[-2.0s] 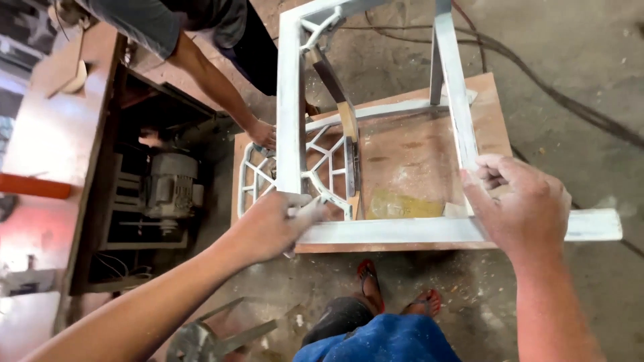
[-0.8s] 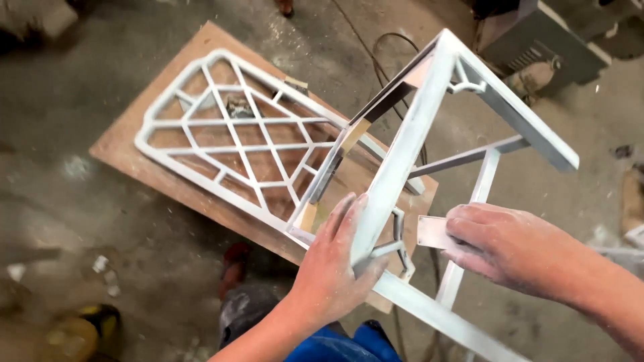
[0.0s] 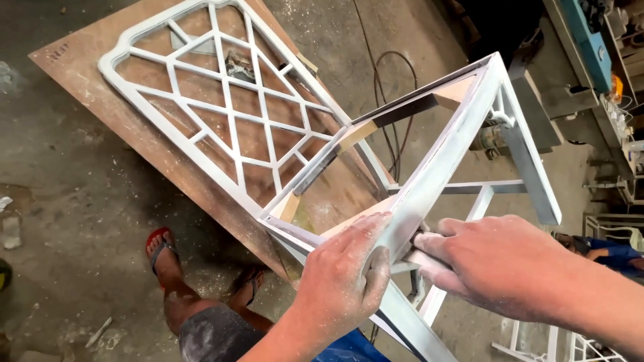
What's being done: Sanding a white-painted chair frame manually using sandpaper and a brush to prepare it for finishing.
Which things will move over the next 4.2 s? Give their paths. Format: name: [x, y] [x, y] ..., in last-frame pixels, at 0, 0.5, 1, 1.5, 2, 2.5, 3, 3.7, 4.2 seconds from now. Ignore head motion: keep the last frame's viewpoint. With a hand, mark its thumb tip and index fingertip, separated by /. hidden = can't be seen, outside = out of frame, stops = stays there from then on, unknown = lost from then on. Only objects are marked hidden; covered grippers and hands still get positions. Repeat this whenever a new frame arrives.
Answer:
folded piece of sandpaper: [423, 249] [433, 260] [447, 235] [442, 243] [444, 256] [433, 242] [434, 232] [438, 239] [469, 249]
right hand: [418, 270]/[427, 253] [432, 284]/[425, 254] [463, 259]/[466, 247] [452, 286]/[441, 264] [454, 282]/[426, 234] [437, 265]/[426, 233] [437, 260]/[433, 243] [475, 262]/[432, 252] [485, 286]/[456, 246]

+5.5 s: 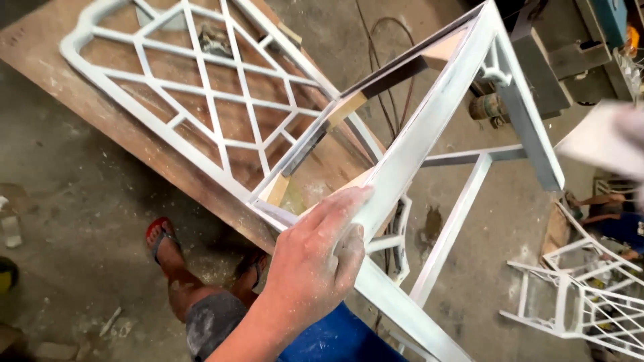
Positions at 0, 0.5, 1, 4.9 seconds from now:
folded piece of sandpaper: hidden [529, 285] [504, 293] hidden
left hand: [352, 230]/[367, 192] [407, 286]/[401, 221] [419, 281]/[406, 240] [404, 298]/[308, 300]

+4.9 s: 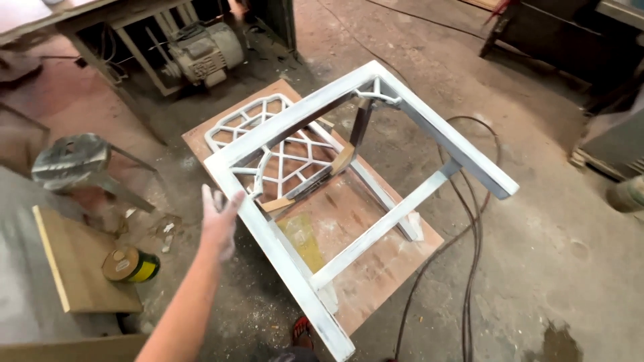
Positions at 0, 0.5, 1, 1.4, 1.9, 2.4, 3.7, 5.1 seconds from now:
folded piece of sandpaper: hidden hidden [521, 262] [485, 220] [423, 151] [411, 112] [379, 110] [380, 100]
left hand: [242, 189]/[202, 188] [363, 361]/[314, 323] [509, 299]/[497, 293] [502, 207]/[482, 217] [433, 143]/[407, 141] [420, 114]/[402, 99] [394, 124]/[384, 99] [394, 112]/[388, 89]

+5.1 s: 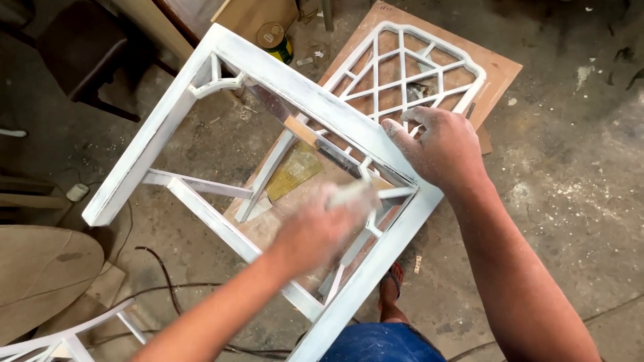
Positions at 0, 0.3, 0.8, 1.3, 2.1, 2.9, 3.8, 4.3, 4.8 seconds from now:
folded piece of sandpaper: [352, 196] [350, 208] [363, 226] [366, 230] [371, 234] [365, 226] [366, 206] [319, 164] [362, 232]
left hand: [337, 222]/[379, 204] [339, 236]/[369, 211] [374, 228]/[361, 231] [386, 231]/[365, 239] [390, 228]/[375, 232] [383, 226]/[364, 218] [376, 207]/[365, 209] [338, 160]/[318, 162] [354, 251]/[363, 229]

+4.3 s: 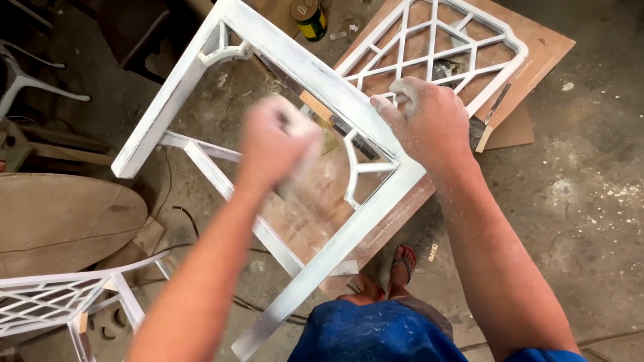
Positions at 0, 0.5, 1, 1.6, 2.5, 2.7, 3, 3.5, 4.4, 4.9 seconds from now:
folded piece of sandpaper: [300, 131] [335, 200] [362, 199] [373, 192] [368, 194] [367, 194] [365, 194] [378, 187] [367, 182] [371, 179]
left hand: [319, 129]/[299, 129] [324, 217]/[338, 197] [346, 204]/[345, 194] [357, 192]/[350, 198] [359, 207]/[345, 206] [361, 201]/[352, 213] [351, 213]/[342, 204] [348, 199]/[336, 209] [361, 210]/[339, 205] [367, 206]/[339, 211]

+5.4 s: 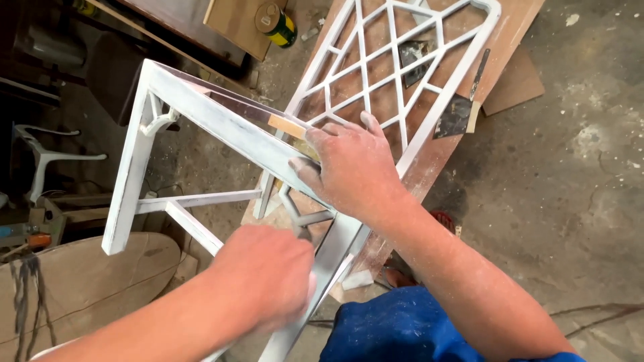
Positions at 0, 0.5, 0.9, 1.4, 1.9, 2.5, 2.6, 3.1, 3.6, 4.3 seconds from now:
folded piece of sandpaper: [308, 244] [307, 251] [301, 246] [306, 248] [310, 250] [311, 251] [311, 249] [306, 257] [310, 253] [301, 246]
left hand: [302, 273]/[277, 287] [285, 280]/[274, 272] [281, 259]/[284, 261] [300, 262]/[287, 278] [306, 266]/[275, 280] [303, 275]/[274, 287] [307, 269]/[278, 282] [298, 277]/[274, 290] [306, 277]/[280, 297] [281, 269]/[287, 261]
right hand: [293, 162]/[310, 137] [296, 165]/[310, 142] [294, 164]/[307, 135] [294, 164]/[308, 137] [294, 165]/[312, 141] [295, 165]/[310, 138] [294, 165]/[311, 141] [295, 169]/[307, 144] [289, 190]/[306, 151] [294, 195]/[306, 159]

